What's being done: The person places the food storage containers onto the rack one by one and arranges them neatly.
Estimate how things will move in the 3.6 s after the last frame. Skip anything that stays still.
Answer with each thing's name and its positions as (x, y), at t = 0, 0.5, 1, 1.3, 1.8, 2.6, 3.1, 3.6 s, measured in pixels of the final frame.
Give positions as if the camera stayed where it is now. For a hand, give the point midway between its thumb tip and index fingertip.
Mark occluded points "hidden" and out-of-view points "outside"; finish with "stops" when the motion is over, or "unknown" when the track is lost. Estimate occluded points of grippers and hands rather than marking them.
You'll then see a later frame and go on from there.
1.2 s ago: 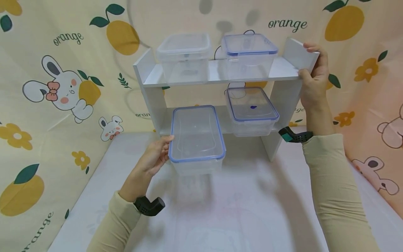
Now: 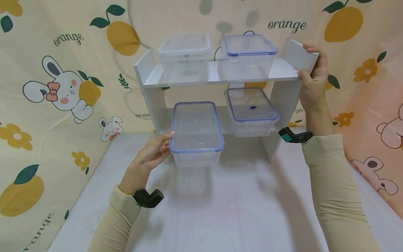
clear rectangular food container with blue-rimmed lid: (196, 133) (197, 128) (196, 124) (195, 121) (195, 120) (195, 120) (194, 117) (192, 113)
left hand: (178, 134) (178, 133) (177, 128) (178, 124) (174, 126) (190, 132) (189, 129) (186, 123)

